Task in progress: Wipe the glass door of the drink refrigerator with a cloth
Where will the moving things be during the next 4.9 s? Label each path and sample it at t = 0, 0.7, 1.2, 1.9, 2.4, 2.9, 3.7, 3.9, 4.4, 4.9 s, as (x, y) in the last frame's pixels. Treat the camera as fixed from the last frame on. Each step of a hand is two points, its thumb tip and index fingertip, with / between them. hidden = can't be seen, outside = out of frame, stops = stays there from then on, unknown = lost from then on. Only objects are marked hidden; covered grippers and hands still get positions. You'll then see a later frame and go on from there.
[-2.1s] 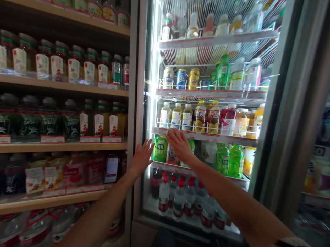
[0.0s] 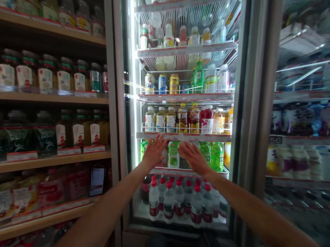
small white cloth: (184, 148) (207, 155) (224, 158) (231, 132) (209, 131) (201, 127) (199, 125) (210, 109) (195, 106) (174, 115)
left hand: (164, 157)/(167, 140) (177, 158)/(180, 141) (178, 159)/(180, 142) (179, 147)/(179, 131) (177, 143)/(175, 128) (172, 139)/(171, 123) (171, 130)/(166, 115) (170, 132)/(166, 116) (162, 131)/(158, 116) (154, 138)/(150, 123)
right hand: (186, 157)/(178, 151) (208, 160)/(200, 151) (225, 160)/(221, 150) (229, 139)/(229, 127) (212, 135)/(207, 125) (206, 133)/(198, 124) (203, 128)/(196, 121) (206, 116)/(202, 107) (191, 116)/(188, 106) (175, 123)/(169, 115)

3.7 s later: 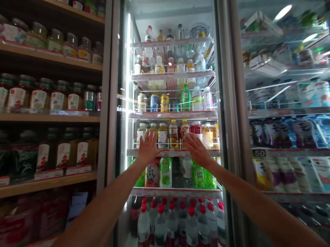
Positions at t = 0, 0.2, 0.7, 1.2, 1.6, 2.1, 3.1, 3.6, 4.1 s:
small white cloth: (188, 141) (197, 127) (183, 124) (164, 132) (150, 130) (130, 127) (158, 154) (166, 147) (181, 161)
left hand: (161, 148)/(157, 133) (161, 149)/(157, 133) (153, 149)/(149, 133) (144, 156)/(141, 141) (129, 168)/(130, 152) (109, 165)/(105, 151) (158, 160)/(155, 149) (169, 151)/(166, 141) (179, 168)/(183, 160)
right hand: (192, 145)/(185, 138) (193, 133)/(190, 125) (180, 133)/(177, 124) (166, 141)/(159, 133) (151, 138)/(145, 131) (130, 135)/(123, 130) (159, 162)/(152, 151) (200, 153)/(201, 141) (207, 158)/(207, 147)

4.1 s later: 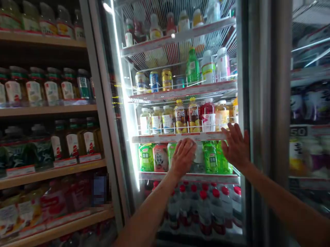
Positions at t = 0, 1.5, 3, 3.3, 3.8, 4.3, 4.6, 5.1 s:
small white cloth: (189, 146) (174, 173) (146, 151) (160, 149) (174, 149) (180, 151) (177, 150) (152, 165)
left hand: (186, 153)/(191, 145) (171, 177)/(177, 171) (155, 153)/(149, 145) (168, 154)/(166, 145) (176, 156)/(178, 147) (179, 157)/(183, 149) (177, 159)/(179, 150) (160, 168)/(156, 159)
right hand: (221, 141)/(222, 128) (215, 153)/(219, 140) stops

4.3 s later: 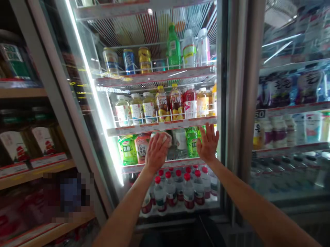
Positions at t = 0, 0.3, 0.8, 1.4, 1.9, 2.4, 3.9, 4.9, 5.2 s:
small white cloth: (163, 139) (160, 139) (134, 158) (132, 159) (116, 152) (112, 136) (126, 147) (155, 132) (154, 126)
left hand: (163, 146)/(166, 137) (161, 148)/(162, 138) (144, 160)/(138, 151) (141, 161)/(135, 153) (126, 152)/(118, 144) (126, 136)/(119, 127) (136, 151)/(133, 142) (156, 137)/(158, 127) (157, 133)/(158, 123)

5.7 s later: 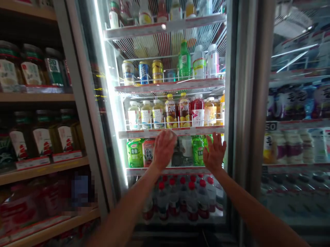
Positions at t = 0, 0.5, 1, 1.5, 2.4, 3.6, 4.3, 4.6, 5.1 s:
small white cloth: (169, 138) (184, 143) (180, 139) (193, 130) (220, 137) (196, 158) (211, 160) (196, 162) (200, 153)
left hand: (169, 146)/(174, 137) (181, 147)/(189, 139) (174, 149)/(168, 133) (171, 148)/(166, 135) (171, 148)/(166, 135) (173, 158)/(169, 145) (174, 162)/(170, 148) (174, 163)/(170, 149) (173, 164)/(170, 151)
right hand: (204, 147)/(206, 135) (206, 147)/(207, 136) (175, 146)/(172, 135) (191, 136)/(189, 127) (210, 141)/(211, 131) (196, 164)/(192, 154) (207, 166)/(204, 157) (197, 171)/(192, 161) (202, 160)/(197, 151)

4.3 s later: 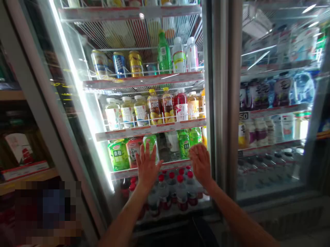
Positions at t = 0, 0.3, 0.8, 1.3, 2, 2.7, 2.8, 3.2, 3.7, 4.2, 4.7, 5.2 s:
small white cloth: (195, 152) (182, 156) (185, 147) (184, 138) (203, 112) (180, 114) (169, 126) (192, 108) (181, 105) (164, 113) (156, 111) (143, 107)
left hand: (161, 159)/(155, 146) (161, 160)/(155, 146) (159, 161)/(156, 148) (159, 162)/(156, 150) (146, 142)/(136, 130) unknown
right hand: (192, 159)/(188, 150) (183, 164)/(177, 156) (188, 154)/(182, 145) (187, 142)/(181, 134) (195, 119)/(193, 109) (180, 124)/(175, 114) (173, 132)/(164, 124) (188, 115)/(190, 102) (183, 111)/(181, 100) (170, 118)/(159, 109) (164, 116)/(152, 106) (150, 113)/(137, 104)

